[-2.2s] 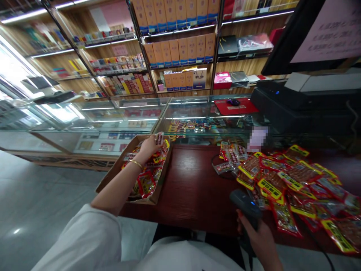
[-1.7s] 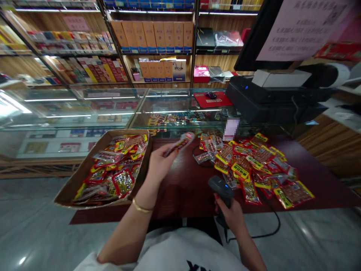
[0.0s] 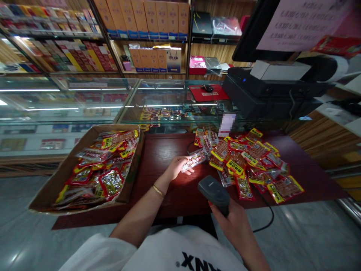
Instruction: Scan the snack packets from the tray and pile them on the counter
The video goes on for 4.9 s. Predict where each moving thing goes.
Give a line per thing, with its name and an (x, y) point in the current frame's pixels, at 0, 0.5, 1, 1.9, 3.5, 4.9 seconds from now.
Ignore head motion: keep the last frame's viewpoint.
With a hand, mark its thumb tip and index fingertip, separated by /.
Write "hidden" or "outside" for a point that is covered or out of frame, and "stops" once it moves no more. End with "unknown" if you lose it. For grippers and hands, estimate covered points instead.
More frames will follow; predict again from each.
handheld barcode scanner: (215, 194) (214, 190) (212, 186) (211, 187) (204, 190) (204, 193)
left hand: (190, 158)/(194, 158) (191, 158)/(195, 152) (245, 145)/(247, 142) (268, 162)/(265, 147) unknown
right hand: (212, 203)/(211, 201) (211, 197)/(210, 201) (207, 193)/(208, 196) (207, 194)/(208, 196) (200, 197)/(201, 204) (202, 203)/(202, 205)

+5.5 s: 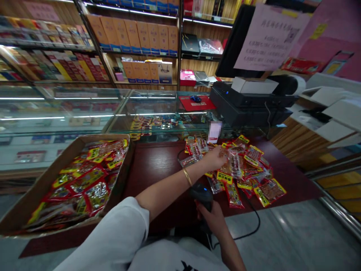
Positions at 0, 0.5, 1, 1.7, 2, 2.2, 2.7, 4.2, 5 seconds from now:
handheld barcode scanner: (201, 196) (201, 197) (201, 198) (202, 196) (202, 196) (199, 201) (205, 205) (205, 197) (203, 195)
slim clear snack packet: (235, 163) (217, 188) stops
red and yellow snack packet: hidden hidden hidden (176, 183) (176, 182) (176, 184) (177, 182) (234, 167) (234, 167)
left hand: (230, 160)/(231, 153) (110, 154)/(111, 144) unknown
right hand: (196, 202)/(198, 209) (197, 207)/(197, 210) (196, 207)/(197, 210) (197, 205)/(197, 209) (197, 205)/(197, 210) (196, 211)/(197, 209) (201, 214)/(202, 214) (199, 204)/(199, 206) (198, 204)/(198, 207)

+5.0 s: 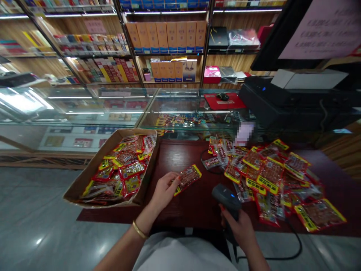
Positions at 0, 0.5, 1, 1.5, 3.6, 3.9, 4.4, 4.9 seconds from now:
handheld barcode scanner: (227, 199) (226, 199) (217, 207) (224, 207) hidden (220, 203) (218, 219) (214, 220)
red and yellow snack packet: (187, 178) (184, 173) (186, 176) (188, 180) (268, 170) stops
slim clear snack packet: hidden hidden hidden hidden hidden (177, 171) (181, 174) (183, 178)
left hand: (178, 177)/(180, 183) (179, 182)/(180, 168) unknown
right hand: (222, 208)/(220, 210) (220, 208)/(221, 214) (215, 218)/(214, 213) (218, 216)/(217, 217) unknown

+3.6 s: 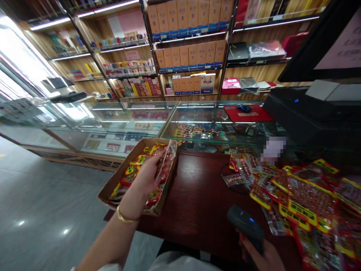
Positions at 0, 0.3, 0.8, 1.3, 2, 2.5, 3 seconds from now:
handheld barcode scanner: hidden (247, 228) (246, 248) (241, 249) (252, 215) (253, 217) (252, 218)
slim clear snack packet: hidden (198, 184) (201, 187) (203, 191) (231, 179) (305, 189) (305, 189)

